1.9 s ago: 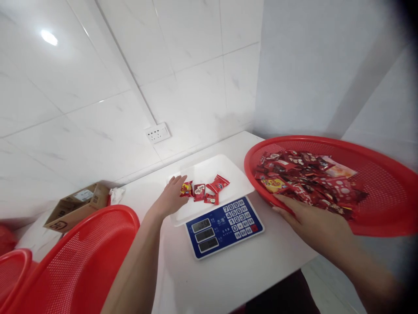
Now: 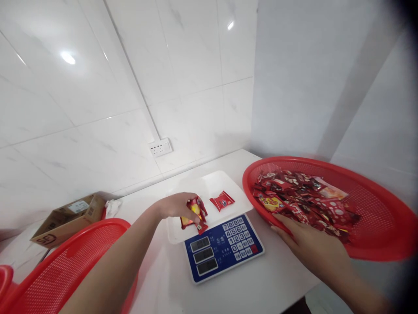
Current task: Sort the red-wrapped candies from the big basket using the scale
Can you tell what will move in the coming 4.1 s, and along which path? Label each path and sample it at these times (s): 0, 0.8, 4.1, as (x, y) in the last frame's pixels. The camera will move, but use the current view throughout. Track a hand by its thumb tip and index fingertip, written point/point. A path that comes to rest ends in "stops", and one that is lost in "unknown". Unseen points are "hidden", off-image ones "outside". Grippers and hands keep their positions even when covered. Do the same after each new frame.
yellow and red snack packet: (191, 214) (218, 209) hidden
left hand: (198, 223)/(201, 209) (229, 215)/(216, 187) (227, 229)/(220, 211)
right hand: (276, 225)/(274, 217) (276, 224)/(273, 216) (260, 180)/(259, 175)

